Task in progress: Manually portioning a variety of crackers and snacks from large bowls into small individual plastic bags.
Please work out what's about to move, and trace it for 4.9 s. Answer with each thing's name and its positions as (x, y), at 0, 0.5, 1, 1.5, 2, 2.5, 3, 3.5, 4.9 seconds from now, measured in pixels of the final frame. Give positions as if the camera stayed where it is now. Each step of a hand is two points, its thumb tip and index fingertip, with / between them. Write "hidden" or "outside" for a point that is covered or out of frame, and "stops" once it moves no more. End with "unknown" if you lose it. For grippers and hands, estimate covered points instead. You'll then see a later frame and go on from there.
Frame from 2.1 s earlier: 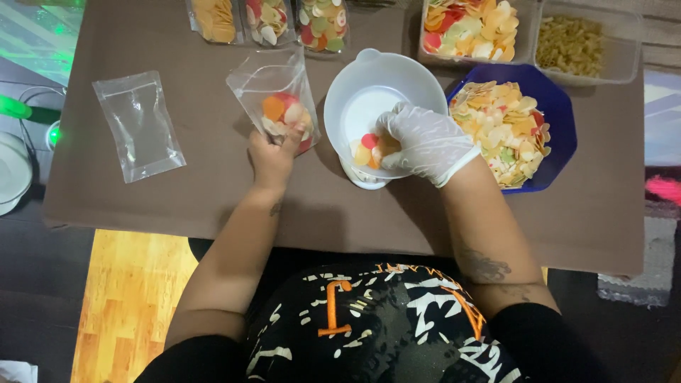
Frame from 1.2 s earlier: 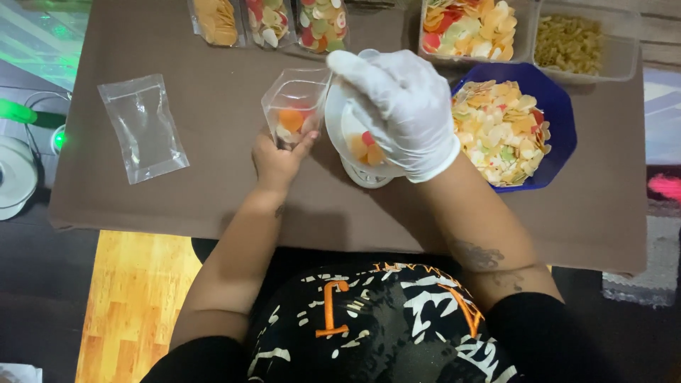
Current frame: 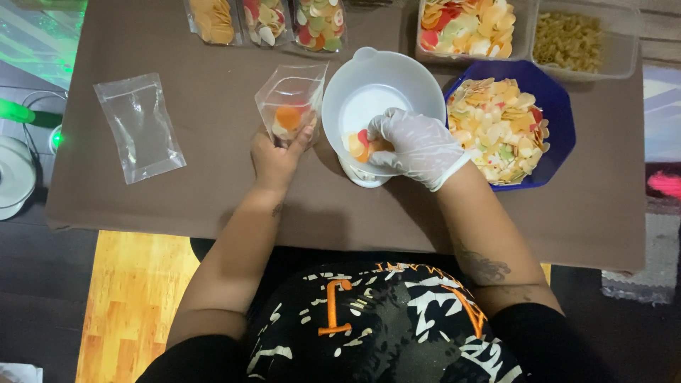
clear zip pouch partly filled with colorful crackers: (291, 104) (292, 105) (297, 119) (294, 113) (295, 113) (298, 115) (299, 117) (271, 106) (309, 54)
left hand: (309, 127)/(292, 122) (311, 127)/(290, 120) (301, 145)/(290, 114) (311, 133)/(285, 112) (311, 133)/(284, 109) (313, 135)/(287, 110) (308, 140)/(290, 115) (301, 127)/(277, 116) (318, 83)/(296, 51)
right hand: (375, 159)/(375, 140) (382, 121)/(382, 114) (321, 99)/(314, 90) (380, 132)/(379, 106) (381, 158)/(383, 140) (368, 108)/(366, 98) (329, 78)/(338, 89) (365, 159)/(358, 142) (381, 50)/(377, 36)

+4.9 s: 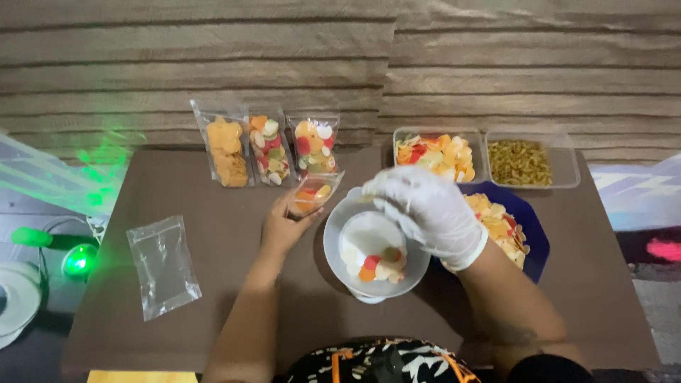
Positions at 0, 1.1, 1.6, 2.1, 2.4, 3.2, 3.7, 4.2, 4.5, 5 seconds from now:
right hand: (372, 206)/(367, 196) (367, 262)/(368, 258) (375, 273)/(376, 271) (380, 270)/(383, 261) (375, 271)/(376, 263) (343, 215)/(351, 218) (345, 215)/(340, 203) (384, 284)/(380, 261) (377, 280)/(379, 269) (379, 263)/(379, 259)

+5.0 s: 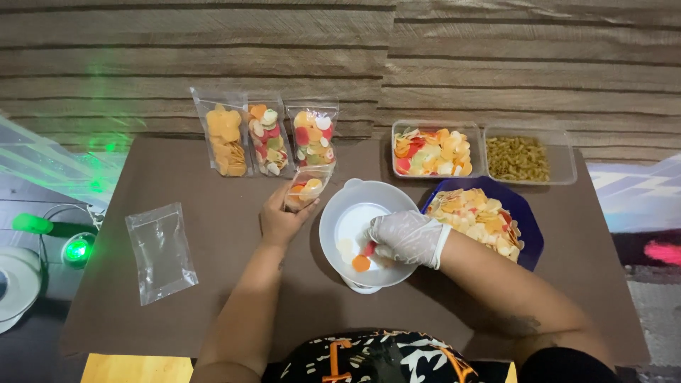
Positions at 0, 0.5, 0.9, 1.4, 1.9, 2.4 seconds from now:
clear zip pouch partly filled with colorful crackers: (308, 186) (305, 187) (308, 193) (284, 177) (286, 184) (300, 182)
round red cracker: (368, 249) (354, 192) hidden hidden hidden hidden
left hand: (314, 202)/(296, 183) (312, 201)/(294, 183) (317, 202)/(300, 184) (309, 194)/(278, 175) (313, 199)/(286, 185) (314, 197)/(288, 179)
right hand: (374, 249)/(375, 246) (361, 201)/(358, 193) (339, 190)/(327, 171) (385, 248)/(387, 232) (382, 259)/(385, 241) (367, 197)/(371, 185)

